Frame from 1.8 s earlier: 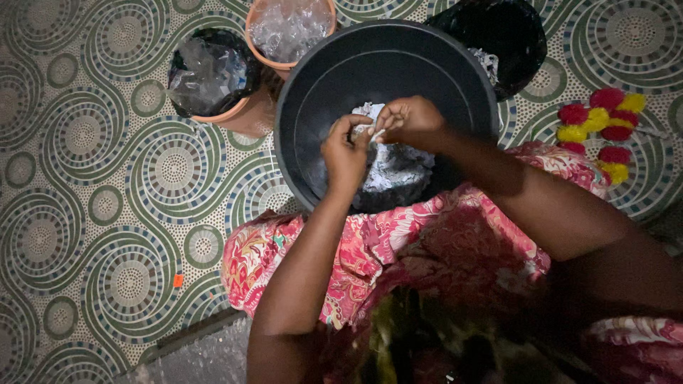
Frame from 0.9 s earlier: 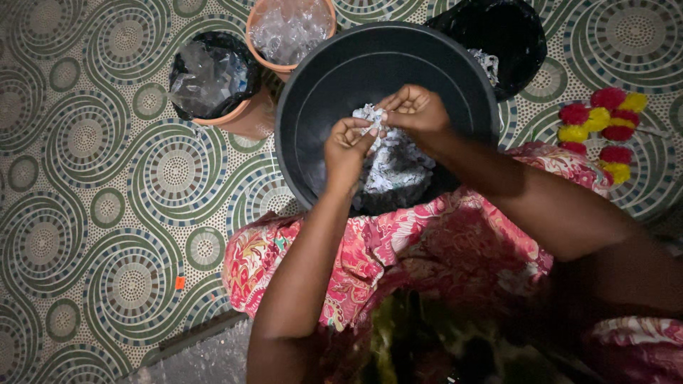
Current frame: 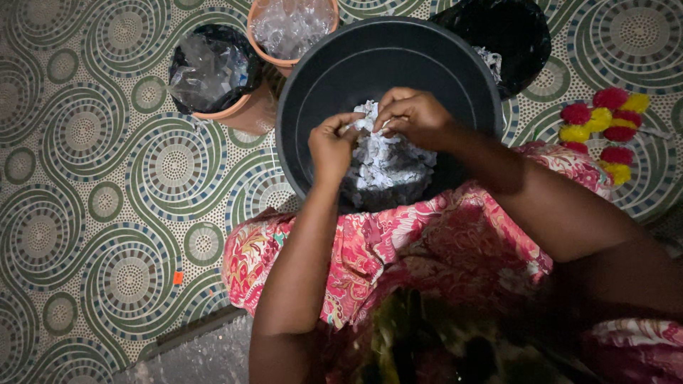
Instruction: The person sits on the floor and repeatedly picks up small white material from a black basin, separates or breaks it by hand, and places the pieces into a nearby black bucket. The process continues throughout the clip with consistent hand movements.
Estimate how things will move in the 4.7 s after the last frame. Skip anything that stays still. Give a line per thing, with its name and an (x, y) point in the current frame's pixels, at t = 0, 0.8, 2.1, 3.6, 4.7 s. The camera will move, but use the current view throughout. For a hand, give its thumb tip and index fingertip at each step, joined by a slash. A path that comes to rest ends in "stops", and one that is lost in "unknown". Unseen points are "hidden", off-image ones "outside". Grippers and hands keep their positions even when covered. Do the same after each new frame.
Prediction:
left hand: (355, 130)/(358, 118) (366, 126)/(359, 119) (376, 128)/(370, 120) (376, 134)/(372, 120) (279, 126)/(290, 113)
right hand: (387, 127)/(379, 129) (384, 124)/(385, 114) (380, 117)/(383, 108) (382, 129)/(380, 113) (461, 37)/(471, 10)

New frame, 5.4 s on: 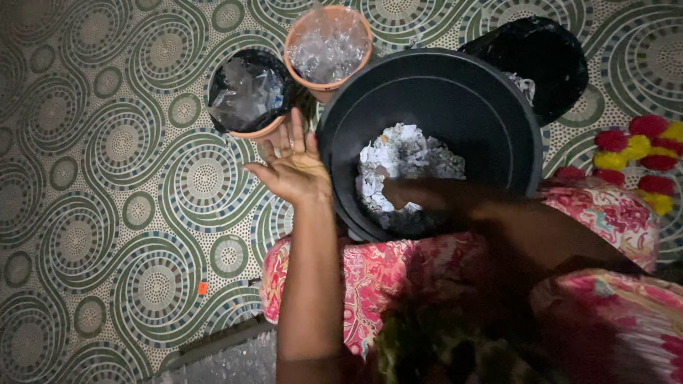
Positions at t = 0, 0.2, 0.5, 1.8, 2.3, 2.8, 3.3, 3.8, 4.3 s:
long white strip: hidden hidden hidden (415, 161) (412, 159) (405, 156) (404, 158) (315, 133) (323, 137)
left hand: (242, 167)/(263, 124) (244, 165)/(269, 118) (334, 121)/(349, 115) (409, 149)/(412, 157) (410, 151)/(404, 151) (398, 145)/(393, 143) (397, 149)/(398, 138) (300, 129)/(314, 120) (302, 129)/(328, 124)
right hand: (398, 208)/(399, 201) (392, 196)/(391, 190) (392, 162)/(383, 154) (425, 150)/(427, 146) (424, 168)/(418, 145) (443, 118)/(445, 111) (437, 126)/(436, 113) (448, 113)/(442, 108) (438, 129)/(439, 112)

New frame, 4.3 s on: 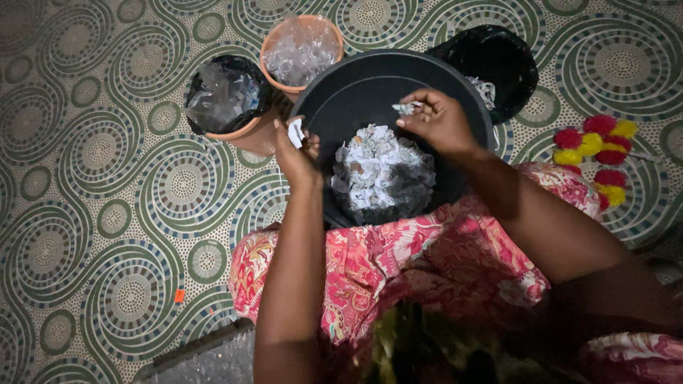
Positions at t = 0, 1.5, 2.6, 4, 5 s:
long white strip: (296, 132) (338, 137) (379, 141) (378, 120) (376, 168)
left hand: (274, 124)/(300, 120) (332, 126)/(340, 127) (368, 144)/(371, 134) (338, 127)/(321, 111) (374, 141)/(379, 134)
right hand: (404, 121)/(404, 105) (415, 108)/(415, 106) (389, 138)/(390, 133) (416, 110)/(412, 104) (386, 140)/(384, 135)

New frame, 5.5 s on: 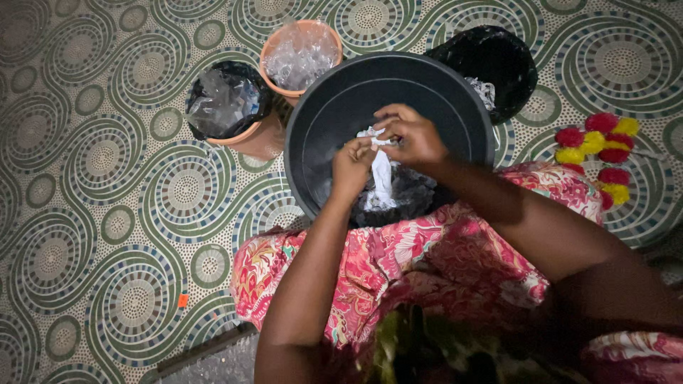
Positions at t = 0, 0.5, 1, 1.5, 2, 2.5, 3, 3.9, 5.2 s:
long white strip: (381, 169) (378, 167) (376, 155) (378, 151) (379, 146) (380, 142) (379, 140) (380, 152) (382, 153)
left hand: (375, 147)/(378, 139) (369, 143)/(364, 131) (372, 144)/(370, 139) (372, 142)/(372, 137) (374, 148)/(362, 129) (377, 145)/(377, 138) (376, 145)/(374, 138) (384, 156)/(388, 141) (380, 155)/(389, 145)
right hand: (381, 149)/(382, 141) (381, 148)/(376, 134) (386, 143)/(378, 121) (384, 145)/(382, 137) (385, 146)/(384, 135) (391, 145)/(387, 136) (386, 143)/(383, 132) (394, 151)/(392, 149) (392, 155)/(390, 147)

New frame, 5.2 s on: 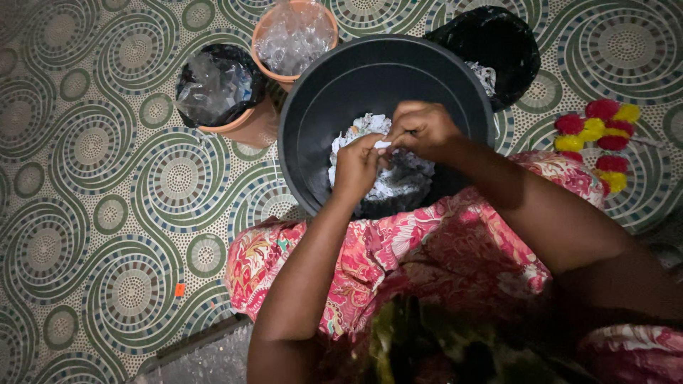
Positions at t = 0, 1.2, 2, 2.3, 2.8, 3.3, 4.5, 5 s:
clump of white shreds: hidden hidden hidden hidden hidden (378, 133) (391, 143) (391, 138)
left hand: (379, 146)/(389, 136) (378, 186)/(364, 172) (365, 176)/(358, 162) (369, 179)/(352, 152) (366, 171)/(352, 153) (376, 153)/(368, 127) (370, 162)/(374, 152) (386, 154)/(383, 137)
right hand: (392, 146)/(390, 138) (403, 181)/(392, 168) (396, 186)/(387, 176) (391, 169)/(383, 160) (376, 188)/(369, 180) (376, 140)/(376, 135) (400, 128)/(395, 126) (398, 130)/(393, 120)

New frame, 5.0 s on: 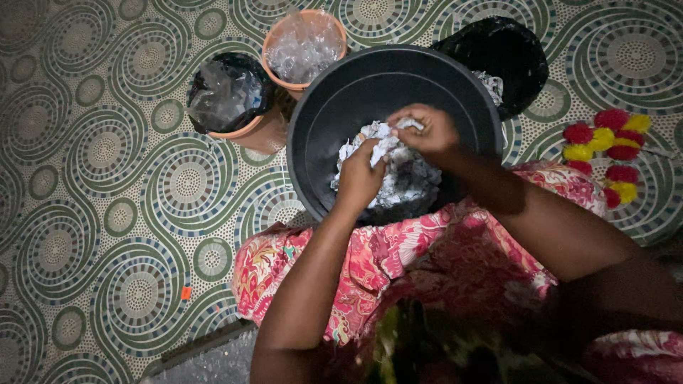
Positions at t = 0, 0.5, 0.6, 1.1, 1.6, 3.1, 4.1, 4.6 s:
clump of white shreds: (391, 141) (369, 145) (369, 144) (391, 147) (373, 144) (390, 143) (383, 142) (381, 148)
left hand: (386, 157)/(383, 140) (360, 138)/(354, 132) (360, 139)/(355, 131) (392, 157)/(386, 148) (360, 145)/(360, 138) (386, 159)/(386, 152) (386, 156)/(374, 133) (384, 154)/(375, 145)
right hand: (398, 133)/(393, 124) (388, 161)/(385, 158) (389, 165)/(387, 159) (397, 135)/(391, 128) (391, 151)/(386, 148) (391, 140)/(391, 127) (391, 137)/(391, 133) (390, 149)/(385, 145)

